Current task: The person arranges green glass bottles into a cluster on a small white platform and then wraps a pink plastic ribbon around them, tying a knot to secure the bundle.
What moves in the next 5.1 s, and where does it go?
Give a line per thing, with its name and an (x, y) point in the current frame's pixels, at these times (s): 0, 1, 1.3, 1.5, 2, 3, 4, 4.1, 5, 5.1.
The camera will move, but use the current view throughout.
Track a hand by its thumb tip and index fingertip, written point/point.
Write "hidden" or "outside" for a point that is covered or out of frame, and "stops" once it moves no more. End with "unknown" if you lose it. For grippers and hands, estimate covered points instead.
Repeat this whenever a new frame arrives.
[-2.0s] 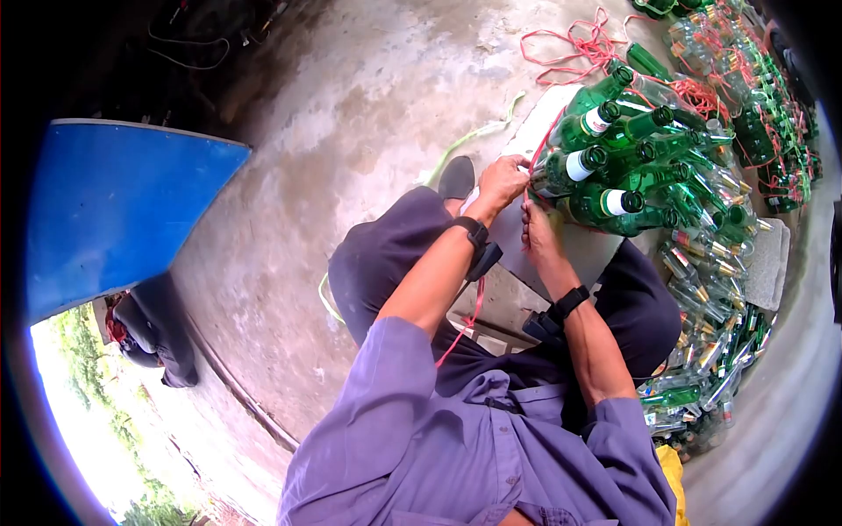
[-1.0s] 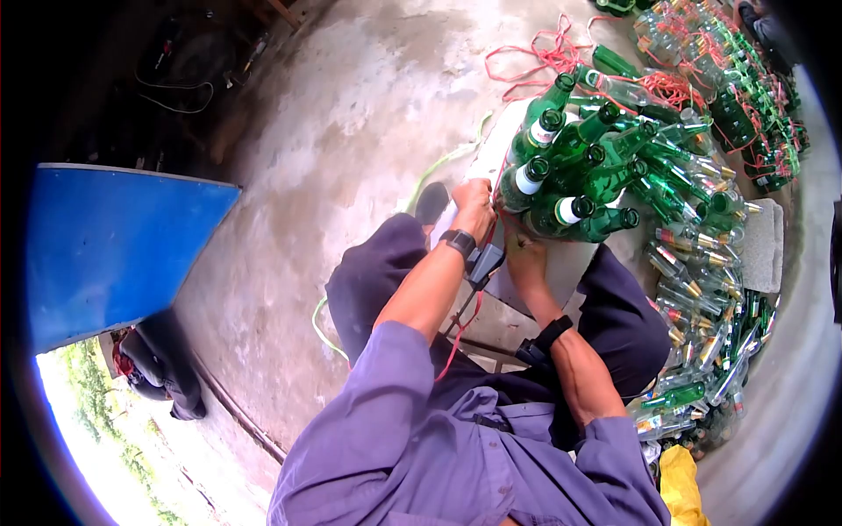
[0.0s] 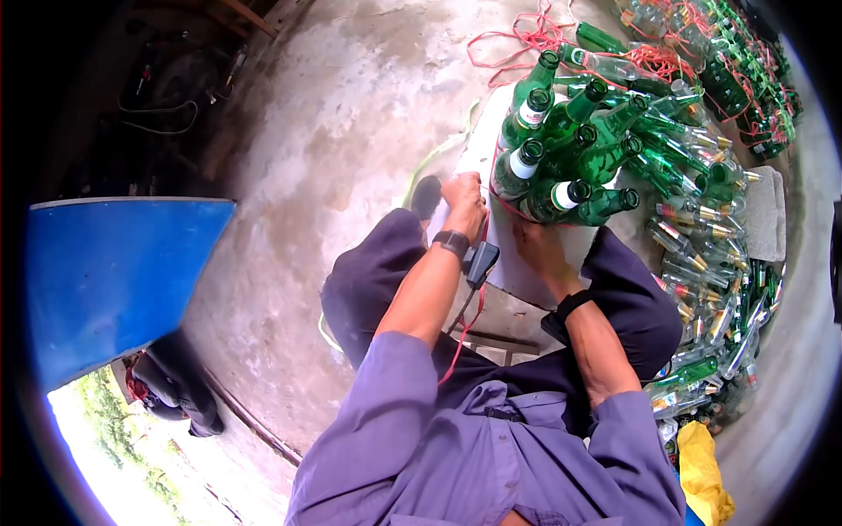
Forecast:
left hand: (479, 174)/(471, 176) (484, 192)/(487, 192) (483, 193)/(483, 192) (486, 197)/(485, 195) (489, 197)/(486, 202) (480, 205)/(482, 198) (483, 193)/(483, 190) (484, 193)/(483, 189) (481, 199)/(482, 197) (483, 198)/(485, 198)
right hand: (517, 222)/(515, 222) (486, 223)/(482, 245) (468, 223)/(464, 238) (459, 229)/(459, 240) (467, 237)/(474, 245) (487, 199)/(487, 198) stops

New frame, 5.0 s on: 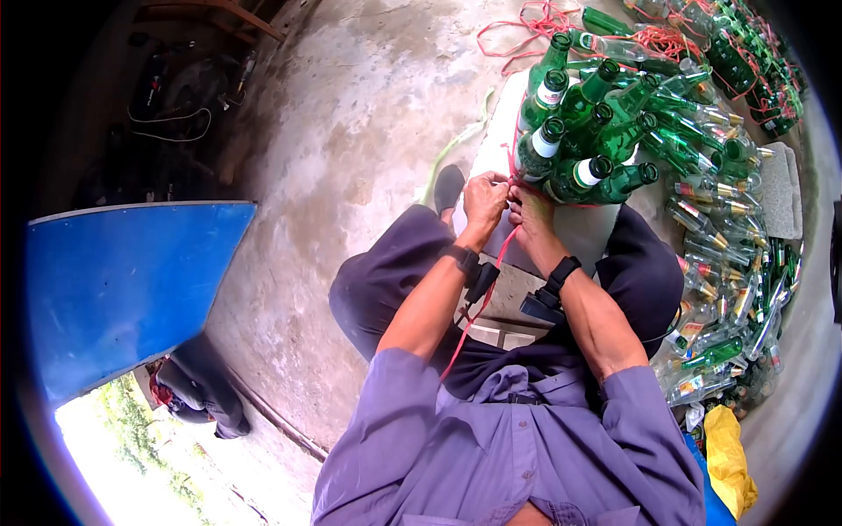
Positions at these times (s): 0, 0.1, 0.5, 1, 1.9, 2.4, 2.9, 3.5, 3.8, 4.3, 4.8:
left hand: (504, 182)/(506, 181) (507, 181)/(508, 181) (506, 177)/(505, 179) (496, 175)/(497, 177) (499, 190)/(504, 188) (510, 184)/(506, 188) (505, 179)/(499, 183) (502, 167)/(497, 171) (501, 158)/(497, 162) (506, 151)/(504, 158) (496, 158)/(499, 172)
right hand: (512, 185)/(513, 183) (512, 184)/(513, 182) (509, 189)/(512, 183) (510, 192)/(510, 188) (518, 189)/(518, 191) (519, 189)/(520, 195) (511, 193)/(511, 194) (510, 191)/(507, 195) (512, 193)/(510, 199) (523, 209)/(522, 214) (522, 212)/(522, 219)

